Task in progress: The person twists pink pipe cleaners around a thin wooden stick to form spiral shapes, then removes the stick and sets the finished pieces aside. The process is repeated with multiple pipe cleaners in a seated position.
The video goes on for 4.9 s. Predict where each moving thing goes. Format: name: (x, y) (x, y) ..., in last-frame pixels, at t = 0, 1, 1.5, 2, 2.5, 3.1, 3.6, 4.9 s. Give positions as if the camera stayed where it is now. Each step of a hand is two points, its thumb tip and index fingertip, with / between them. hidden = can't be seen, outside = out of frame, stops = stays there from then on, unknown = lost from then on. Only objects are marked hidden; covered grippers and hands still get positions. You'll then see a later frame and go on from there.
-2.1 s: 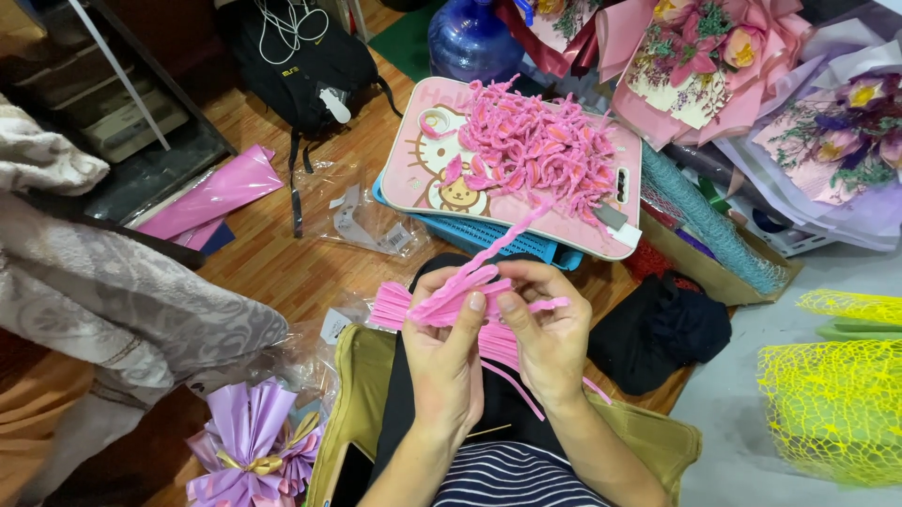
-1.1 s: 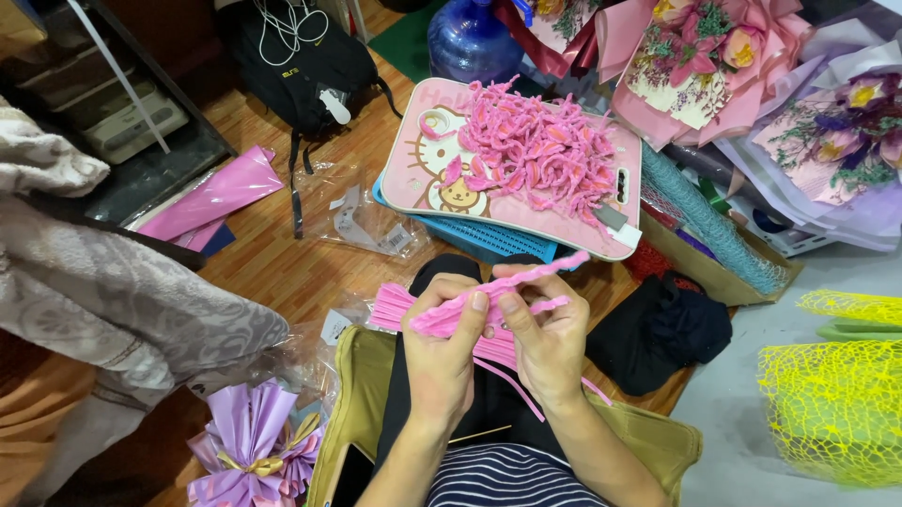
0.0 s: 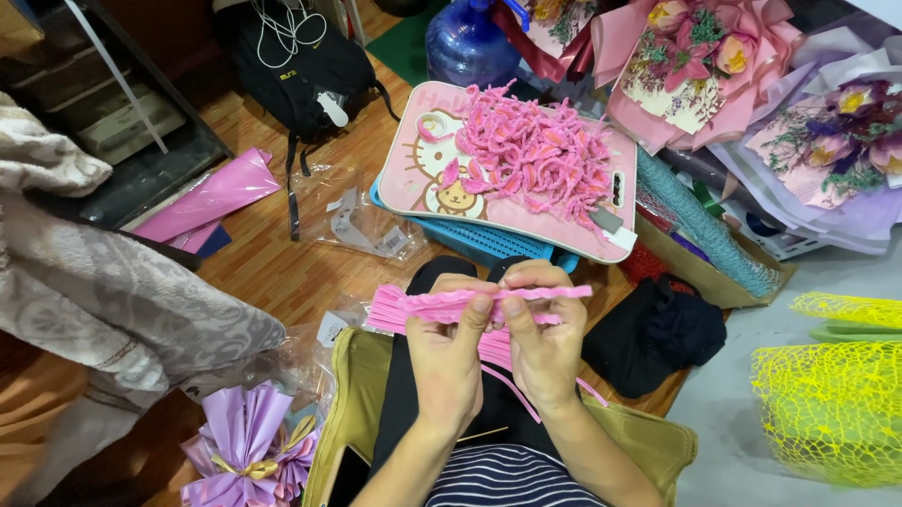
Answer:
twisted pink pipe cleaner petal: (472, 300) (453, 293) (433, 293) (450, 273) (467, 284) (432, 288) (452, 289) (430, 291)
left hand: (489, 293)/(497, 293) (469, 286)/(470, 282) (475, 274)/(471, 275) (481, 257)/(476, 257) (487, 271)/(483, 282) (463, 266)/(455, 273) (473, 279)/(471, 290) (466, 272)/(461, 282)
right hand: (510, 299)/(515, 288) (506, 301)/(512, 282) (505, 284)/(495, 284) (476, 274)/(480, 276) (496, 261)/(496, 259) (459, 313)/(461, 319) (483, 275)/(482, 284) (461, 300)/(458, 306)

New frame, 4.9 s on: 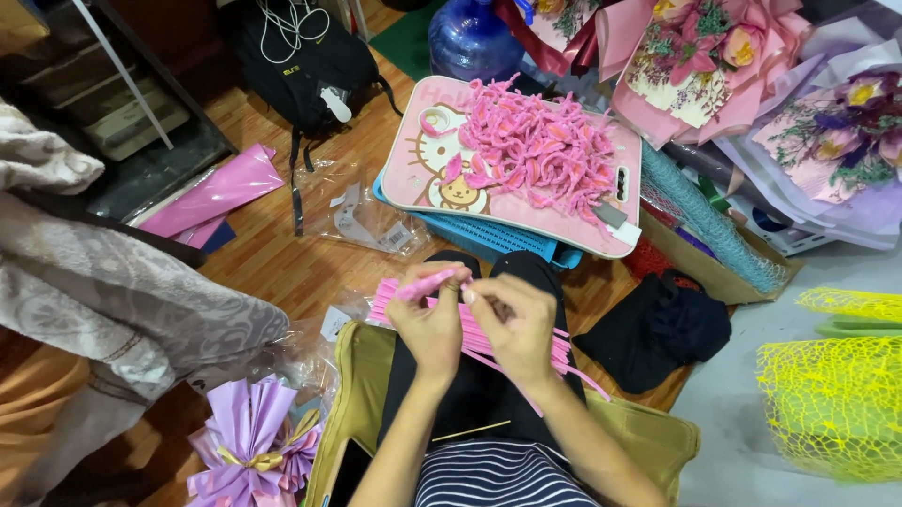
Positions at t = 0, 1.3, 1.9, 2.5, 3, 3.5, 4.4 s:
twisted pink pipe cleaner petal: (434, 283) (450, 289) (441, 285) (435, 293) (453, 297) (438, 270) (498, 268)
left hand: (470, 264)/(465, 274) (466, 276)/(468, 286) (454, 270)/(460, 287) (463, 270)/(455, 286) (497, 293)/(480, 287) (467, 277)/(468, 277) (476, 284)/(481, 295)
right hand: (465, 292)/(461, 298) (482, 284)/(482, 298) (468, 288)/(457, 285) (456, 286)/(464, 287) (475, 299)/(498, 296) (470, 295)/(494, 295) (467, 279)/(464, 272)

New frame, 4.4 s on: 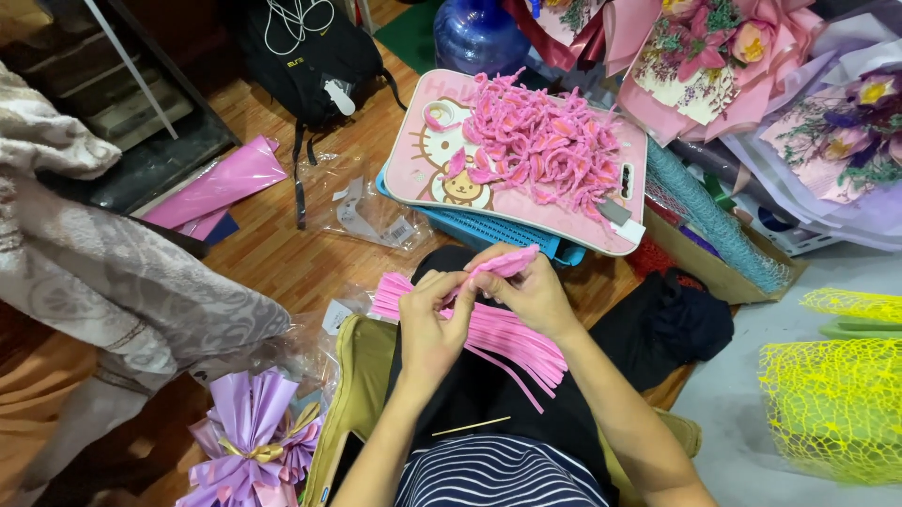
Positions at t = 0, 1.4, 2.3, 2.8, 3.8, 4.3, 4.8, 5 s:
twisted pink pipe cleaner petal: (500, 263) (483, 267) (477, 273) (467, 276) (473, 287) (480, 269) (484, 262) (487, 241)
left hand: (478, 279)/(483, 290) (464, 281)/(471, 290) (465, 282)/(468, 293) (455, 284)/(460, 296) (452, 283)/(458, 293) (468, 278)/(473, 289) (464, 271)/(468, 275) (457, 267)/(424, 230)
right hand: (470, 274)/(466, 267) (483, 254)/(463, 256) (502, 259)/(473, 263) (491, 250)/(473, 264) (457, 271)/(450, 275) (479, 257)/(456, 253) (489, 253)/(469, 246) (497, 227)/(478, 231)

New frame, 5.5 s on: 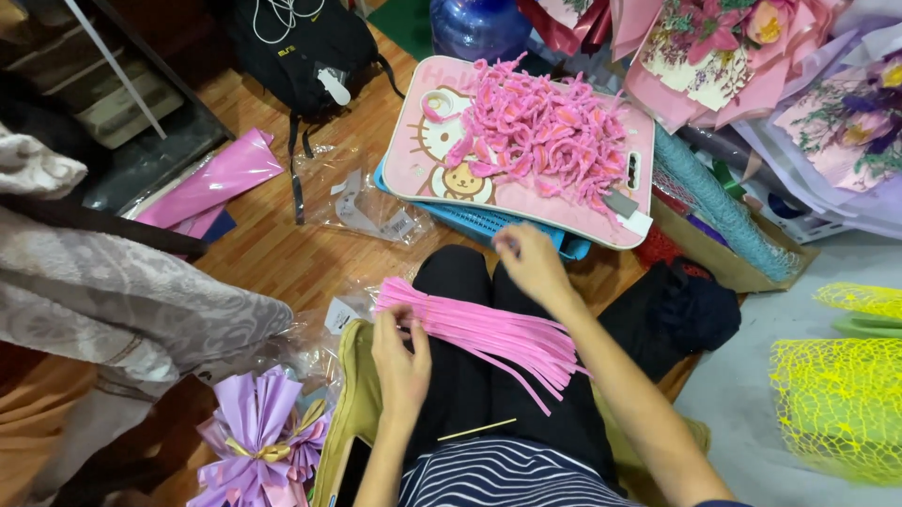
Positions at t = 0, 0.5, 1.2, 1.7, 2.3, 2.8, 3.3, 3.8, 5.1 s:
small bunch of pink pipe cleaners: hidden hidden hidden hidden hidden (456, 342) (448, 305) (431, 285) (479, 353)
left hand: (415, 322)/(410, 307) (465, 355)/(482, 333) (454, 351)/(468, 333) (455, 352)/(470, 330) (476, 322)/(484, 316) (415, 320)/(428, 319) (401, 266)/(418, 259) (336, 247)/(355, 238) (421, 273)/(436, 254)
right hand: (496, 246)/(494, 241) (480, 326)/(484, 323) (482, 327)/(482, 320) (498, 317)/(493, 312) (541, 339)/(535, 344) (499, 337)/(493, 321) (487, 342)/(470, 320) (536, 349)/(541, 327) (581, 417)/(555, 419)

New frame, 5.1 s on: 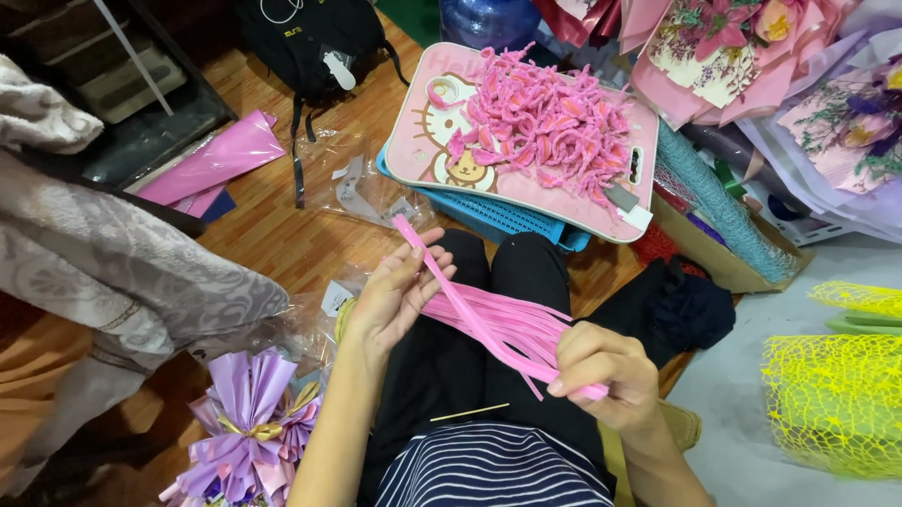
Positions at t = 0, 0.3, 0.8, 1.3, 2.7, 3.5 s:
small bunch of pink pipe cleaners: (476, 328) (473, 332) (463, 329) (455, 333) (506, 294) (505, 299)
left hand: (421, 251)/(437, 233) (414, 242)/(427, 236) (414, 239)/(422, 227) (428, 241)/(422, 219) (503, 309)/(508, 324) (499, 312)/(506, 309)
right hand: (576, 387)/(550, 390) (564, 403)/(546, 404) (537, 442)/(517, 428) (514, 440)/(498, 438) (508, 306)/(510, 262) (511, 303)/(515, 281)

